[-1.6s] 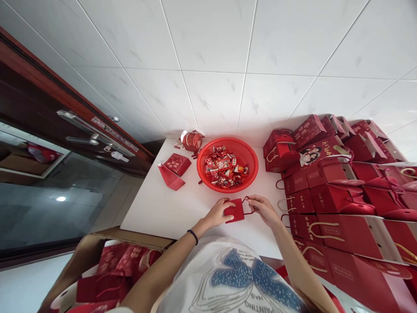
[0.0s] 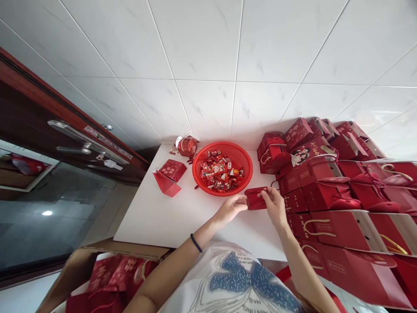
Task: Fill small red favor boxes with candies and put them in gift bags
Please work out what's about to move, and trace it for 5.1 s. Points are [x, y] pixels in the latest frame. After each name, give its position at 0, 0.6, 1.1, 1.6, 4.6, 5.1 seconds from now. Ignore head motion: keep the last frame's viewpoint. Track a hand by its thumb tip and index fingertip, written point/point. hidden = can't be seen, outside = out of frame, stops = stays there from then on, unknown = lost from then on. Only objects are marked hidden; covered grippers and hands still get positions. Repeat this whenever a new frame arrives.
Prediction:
red gift box with cord handles: [256, 198] [284, 164] [280, 129] [276, 132] [279, 132] [279, 132]
left hand: [247, 207]/[248, 199] [219, 201]/[220, 200] [216, 201]/[217, 201] [215, 199]/[216, 200] unknown
right hand: [261, 189]/[262, 192] [297, 145]/[298, 149] [293, 111]/[292, 112] [273, 123]/[287, 115] unknown

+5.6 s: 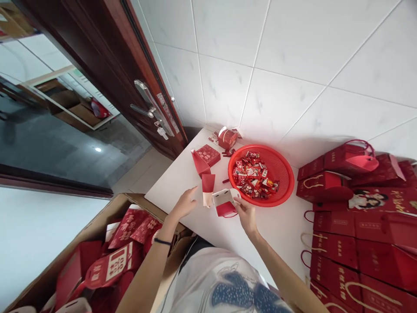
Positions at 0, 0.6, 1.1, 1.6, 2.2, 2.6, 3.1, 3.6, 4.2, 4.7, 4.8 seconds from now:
red gift box with cord handles: [226, 203] [240, 217] [240, 214] [245, 217] stops
bunch of red and yellow candy packets: hidden hidden hidden [263, 182] [263, 201] [277, 216] [277, 220] [281, 220] [274, 220] [281, 221] [280, 221]
left hand: [195, 201]/[201, 188] [229, 214]/[237, 210] [232, 206]/[237, 201] [237, 204]/[245, 202] [262, 202]/[263, 193] [244, 186]/[248, 184] [247, 194]/[248, 191] [257, 193]/[259, 184] [254, 211]/[269, 212] unknown
right hand: [233, 201]/[231, 198] [248, 228]/[246, 223] [269, 189]/[266, 188] [263, 184]/[260, 178] [266, 206]/[264, 196] [280, 208]/[276, 209] [278, 211]/[274, 212] [283, 211]/[277, 211] [275, 214]/[271, 210] [276, 217]/[275, 212] [277, 218]/[275, 213]

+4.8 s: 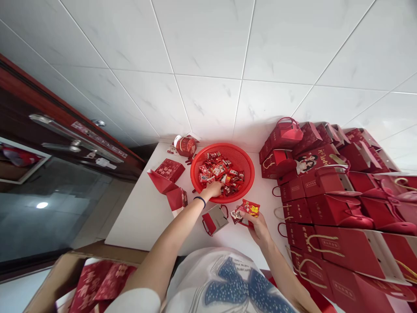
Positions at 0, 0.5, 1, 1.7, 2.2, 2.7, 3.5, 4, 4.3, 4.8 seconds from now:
red gift box with cord handles: [214, 220] [214, 220] [214, 220] [223, 225] [227, 219] [228, 220] [228, 220] [228, 220] [226, 221] [226, 224]
bunch of red and yellow candy packets: [246, 212] [247, 211] [241, 212] [239, 216] [250, 215] [248, 216] [253, 216] [254, 216] [242, 216] [230, 217]
left hand: [219, 194]/[224, 189] [225, 191]/[225, 187] [221, 206]/[223, 204] [214, 225]/[223, 211] [210, 217]/[218, 217] unknown
right hand: [240, 211]/[241, 206] [242, 206]/[241, 203] [237, 209]/[236, 204] [235, 214]/[232, 210] [245, 212]/[244, 207] [243, 213]/[241, 207] [248, 213]/[245, 208] [249, 213]/[248, 209] [235, 215]/[236, 210] [224, 217]/[227, 212]

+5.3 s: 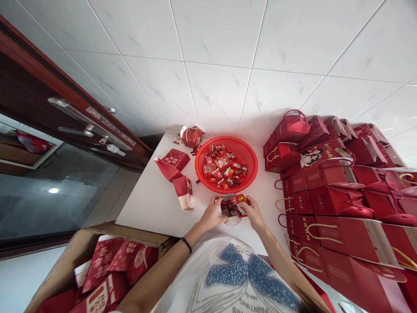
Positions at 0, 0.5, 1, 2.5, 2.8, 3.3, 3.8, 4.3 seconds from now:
left hand: [225, 218]/[226, 198] [225, 220]/[226, 199] [223, 217]/[225, 199] [227, 208]/[227, 204] [227, 205]/[223, 207] [223, 207]/[223, 207] [226, 202]/[227, 204] [231, 202]/[230, 201]
right hand: [239, 202]/[239, 201] [239, 209]/[233, 203] [228, 214]/[225, 216] [237, 207]/[241, 196] [234, 207]/[236, 204] [251, 201]/[253, 204] [241, 208]/[237, 197] [248, 201]/[246, 208]

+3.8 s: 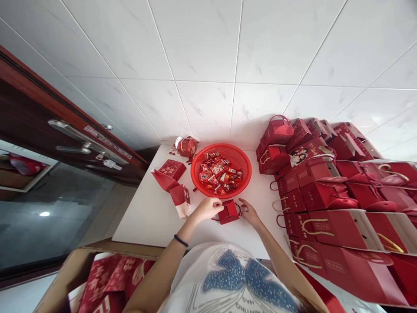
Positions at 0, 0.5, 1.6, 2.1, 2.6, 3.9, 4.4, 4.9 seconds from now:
red gift box with cord handles: [228, 212] [228, 215] [297, 143] [281, 149] stops
left hand: [222, 207]/[224, 208] [227, 206]/[226, 206] [260, 183]/[266, 178] [275, 172]/[276, 163] [273, 166]/[268, 150] [274, 149]/[265, 138] [262, 150]/[264, 141] [171, 175]/[170, 176]
right hand: [239, 212]/[234, 202] [243, 204]/[242, 211] [322, 123]/[325, 128] [291, 129]/[292, 131] [278, 144]/[302, 137] [268, 157]/[285, 156] [268, 161]/[283, 157] [254, 188]/[257, 185]

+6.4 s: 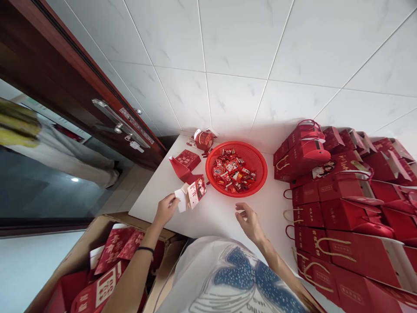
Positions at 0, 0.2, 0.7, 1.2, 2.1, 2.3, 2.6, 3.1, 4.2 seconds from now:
red and cream printed favor box: [193, 193] [206, 206] [227, 213] [229, 208] stops
bunch of red and white candy packets: hidden hidden hidden hidden [243, 172] [252, 173] [261, 192] [258, 197] [259, 199]
left hand: [178, 198]/[178, 203] [194, 196]/[189, 204] [228, 205]/[223, 214] [232, 201]/[231, 205] [222, 184]/[224, 188] [229, 182]/[233, 185] [238, 189]/[245, 183] [235, 186]/[237, 187] [236, 182]/[241, 179]
right hand: [236, 212]/[234, 207] [230, 208]/[229, 200] [235, 214]/[233, 206] [238, 206]/[238, 204] [239, 173]/[243, 174] [248, 168]/[248, 171] [260, 187]/[259, 187] [260, 192]/[256, 190] [261, 193]/[258, 190]

